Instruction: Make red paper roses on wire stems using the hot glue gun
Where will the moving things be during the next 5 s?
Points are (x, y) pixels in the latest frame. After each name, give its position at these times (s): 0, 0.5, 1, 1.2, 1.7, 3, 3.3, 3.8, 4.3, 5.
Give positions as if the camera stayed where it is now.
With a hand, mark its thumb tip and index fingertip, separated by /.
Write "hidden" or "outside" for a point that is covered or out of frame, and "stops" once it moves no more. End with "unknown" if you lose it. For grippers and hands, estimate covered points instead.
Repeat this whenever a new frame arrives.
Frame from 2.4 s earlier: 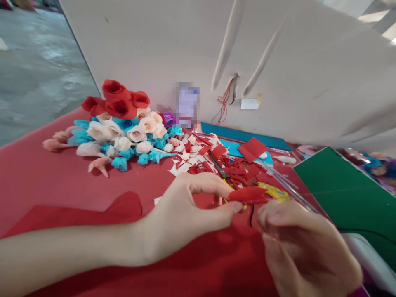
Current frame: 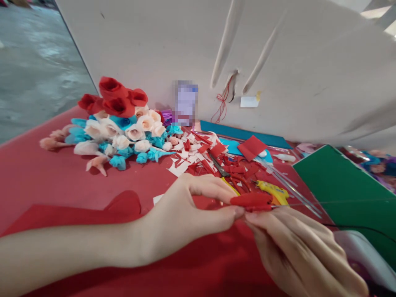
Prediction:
red paper rose bud on wire stem: (251, 200) (251, 197) (253, 201) (250, 195) (236, 169) (236, 168) (235, 167) (236, 167) (236, 167) (238, 174)
left hand: (242, 210)/(251, 222) (241, 210)/(248, 225) (246, 216)/(249, 232) (244, 206)/(249, 223) (230, 181)/(236, 189) (231, 179)/(234, 191) (231, 179)/(233, 189) (231, 178)/(235, 189) (230, 179)/(236, 187) (230, 182)/(240, 186)
right hand: (263, 218)/(248, 229) (253, 223)/(253, 228) unknown

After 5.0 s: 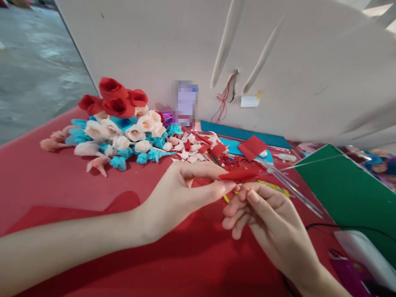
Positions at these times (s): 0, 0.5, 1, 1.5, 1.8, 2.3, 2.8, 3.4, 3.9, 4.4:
red paper rose bud on wire stem: (239, 175) (238, 171) (238, 170) (238, 170) (238, 171) (236, 167) (237, 168) (237, 169) (237, 169) (234, 166)
right hand: (244, 190)/(243, 202) (251, 183)/(253, 213) (244, 186)/(243, 197) (244, 194)/(245, 200) (243, 194)/(245, 200) (244, 197)/(247, 200) (245, 193)/(245, 203) (244, 199)/(247, 204) (239, 190)/(237, 194) (232, 181)/(237, 200)

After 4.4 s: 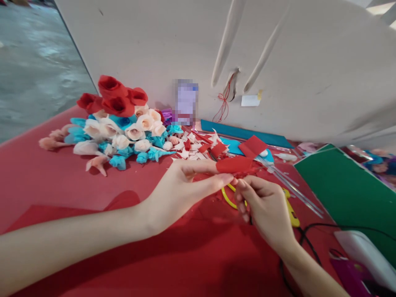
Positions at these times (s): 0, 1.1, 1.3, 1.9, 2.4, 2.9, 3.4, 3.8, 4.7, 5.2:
red paper rose bud on wire stem: (235, 166) (235, 165) (235, 165) (239, 174) (244, 188) (245, 198) (249, 194) (249, 197) (244, 179) (247, 187)
left hand: (230, 176)/(238, 187) (230, 177)/(238, 188) (231, 177)/(240, 188) (235, 185)/(240, 191) (235, 194)/(244, 202) (231, 194)/(249, 199) (236, 196)/(253, 194) (232, 195)/(247, 193) (235, 185)/(243, 189) (240, 196)/(246, 207)
right hand: (233, 181)/(238, 200) (231, 208)/(233, 213) (228, 202)/(229, 205) (239, 183)/(235, 171) (243, 194)/(244, 191) (248, 197)/(249, 195) (251, 192)/(248, 197) (241, 195)/(242, 196) (238, 194)/(233, 202) (237, 202)/(233, 222)

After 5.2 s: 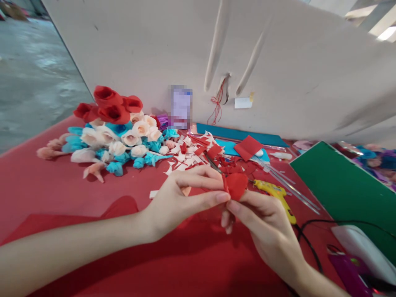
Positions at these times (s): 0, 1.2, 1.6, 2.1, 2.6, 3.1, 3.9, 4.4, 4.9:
red paper rose bud on wire stem: (235, 186) (231, 186) (229, 185) (226, 187) (228, 191) (224, 188) (219, 187) (218, 191) (223, 195)
left hand: (228, 194)/(233, 205) (228, 198)/(224, 203) (229, 198)/(222, 202) (230, 202)/(229, 202) (230, 206)/(230, 206) (231, 201)/(227, 200) (232, 198)/(224, 200) (235, 202)/(223, 199) (236, 210)/(234, 202)
right hand: (227, 200)/(223, 220) (221, 204)/(218, 222) (220, 204)/(217, 223) (221, 203)/(215, 219) (222, 206)/(218, 226) (220, 207)/(215, 209) (222, 204)/(212, 201) (229, 206)/(222, 216) (238, 204)/(226, 209)

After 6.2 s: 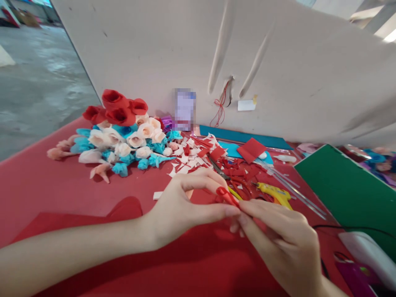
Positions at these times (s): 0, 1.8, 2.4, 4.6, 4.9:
red paper rose bud on wire stem: (228, 197) (223, 194) (227, 201) (193, 213) (202, 222)
left hand: (239, 211)/(236, 207) (230, 200)/(234, 199) (231, 206)/(238, 205) (201, 216)/(201, 219) (205, 225)/(206, 226)
right hand: (238, 212)/(233, 218) (281, 214)/(268, 202) (248, 207)/(241, 211) (212, 260)/(208, 255) (216, 233)/(213, 221)

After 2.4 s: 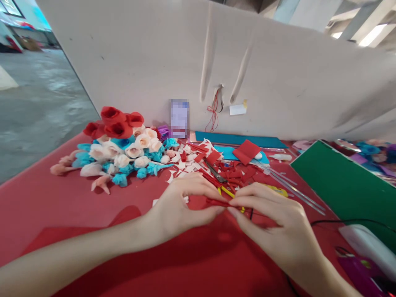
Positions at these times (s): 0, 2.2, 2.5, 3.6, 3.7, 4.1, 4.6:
red paper rose bud on wire stem: (218, 202) (190, 216) (199, 225) (197, 221) (198, 220) (198, 225) (199, 226)
left hand: (222, 206)/(228, 205) (197, 219)/(198, 222) (202, 228)/(204, 228) (198, 223)/(199, 224) (198, 222)/(199, 223) (199, 226)/(199, 228) (199, 227)/(200, 228)
right hand: (236, 205)/(229, 210) (206, 258)/(204, 255) (213, 235)/(209, 223) (213, 222)/(209, 217) (224, 215)/(220, 207) (282, 194)/(282, 195) (282, 194)/(282, 191)

